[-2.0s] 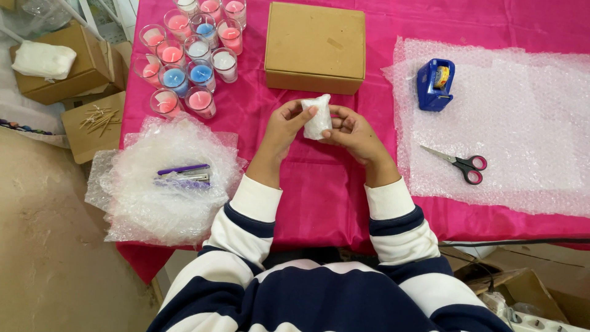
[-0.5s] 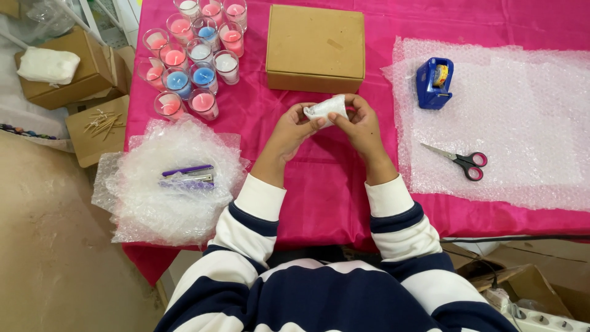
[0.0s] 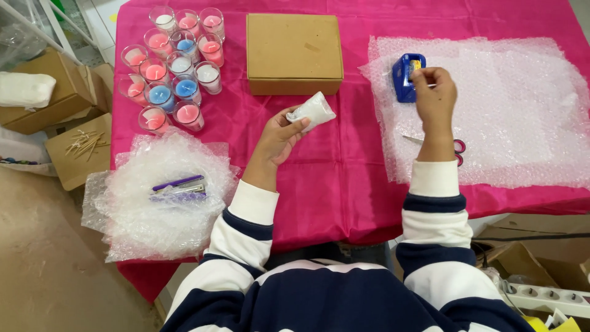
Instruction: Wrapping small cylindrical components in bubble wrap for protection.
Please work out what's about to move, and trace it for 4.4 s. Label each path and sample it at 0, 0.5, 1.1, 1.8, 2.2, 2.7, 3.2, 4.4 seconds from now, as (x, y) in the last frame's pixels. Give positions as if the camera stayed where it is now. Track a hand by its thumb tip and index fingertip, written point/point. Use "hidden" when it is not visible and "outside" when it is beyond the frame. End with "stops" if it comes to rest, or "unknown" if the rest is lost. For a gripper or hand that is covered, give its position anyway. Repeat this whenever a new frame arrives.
piece of clear tape: hidden hidden hidden hidden (408, 102) (377, 93) (328, 95) (332, 109)
right hand: (415, 72)/(418, 72) (419, 82)/(421, 83) (425, 80)/(425, 82) (418, 94)/(420, 95) (411, 100)/(412, 100) (368, 98)/(384, 81) (314, 116)/(334, 82) (334, 118)/(330, 78)

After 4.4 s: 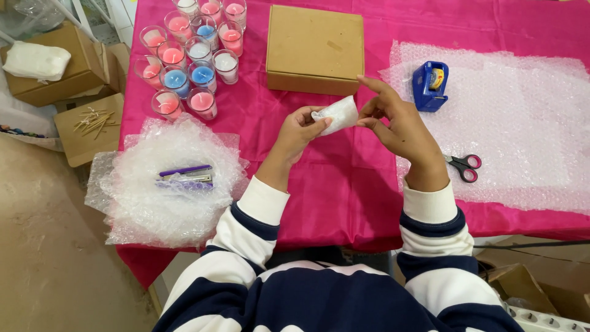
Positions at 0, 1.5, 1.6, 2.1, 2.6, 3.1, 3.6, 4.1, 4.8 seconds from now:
bubble-wrapped candle glass: (336, 115) (338, 119) (338, 120) (340, 126) (334, 124) (334, 119) (340, 113) (344, 117) (373, 108)
left hand: (330, 120)/(326, 108) (334, 126)/(329, 112) (333, 126)/(328, 112) (332, 127)/(332, 115) (337, 130)/(329, 117) (324, 109)/(322, 114) (340, 126)/(334, 107) (336, 120)/(346, 116) (334, 115)/(329, 99)
right hand: (358, 122)/(359, 80) (347, 123)/(353, 83) (347, 123)/(356, 84) (348, 125)/(343, 107) (344, 127)/(339, 110) (339, 135)/(340, 103) (357, 107)/(351, 95) (357, 111)/(352, 103) (376, 100)/(380, 95)

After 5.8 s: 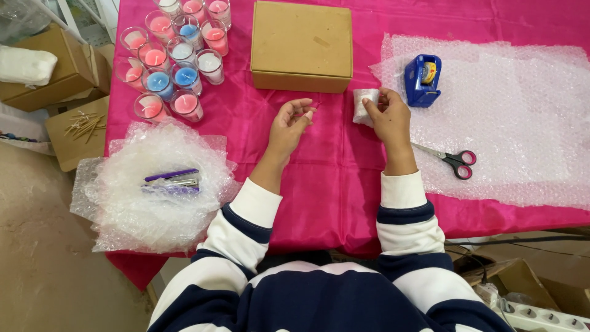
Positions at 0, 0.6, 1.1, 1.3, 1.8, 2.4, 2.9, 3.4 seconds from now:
bubble-wrapped candle glass: (365, 106) (364, 108) (348, 132) stops
purple stapler: (172, 181) (172, 181) (172, 181) (172, 181) (172, 187) (166, 156) (156, 187) (132, 228)
small bubble wrap sheet: hidden hidden hidden hidden (149, 227) (142, 207) (24, 184) (156, 168)
left hand: (310, 114)/(310, 100) (300, 104)/(299, 89) (123, 197)/(113, 189) (131, 208)/(123, 200) (149, 223)/(138, 220) (115, 208)/(103, 210) (24, 232)/(13, 237) (205, 203)/(189, 195)
right hand: (365, 99)/(380, 90) (365, 95)/(386, 83) (242, 184)/(242, 159) (197, 204)/(187, 190) (178, 208)/(169, 180) (177, 160)/(179, 153) (177, 193)/(167, 164) (233, 172)/(213, 133)

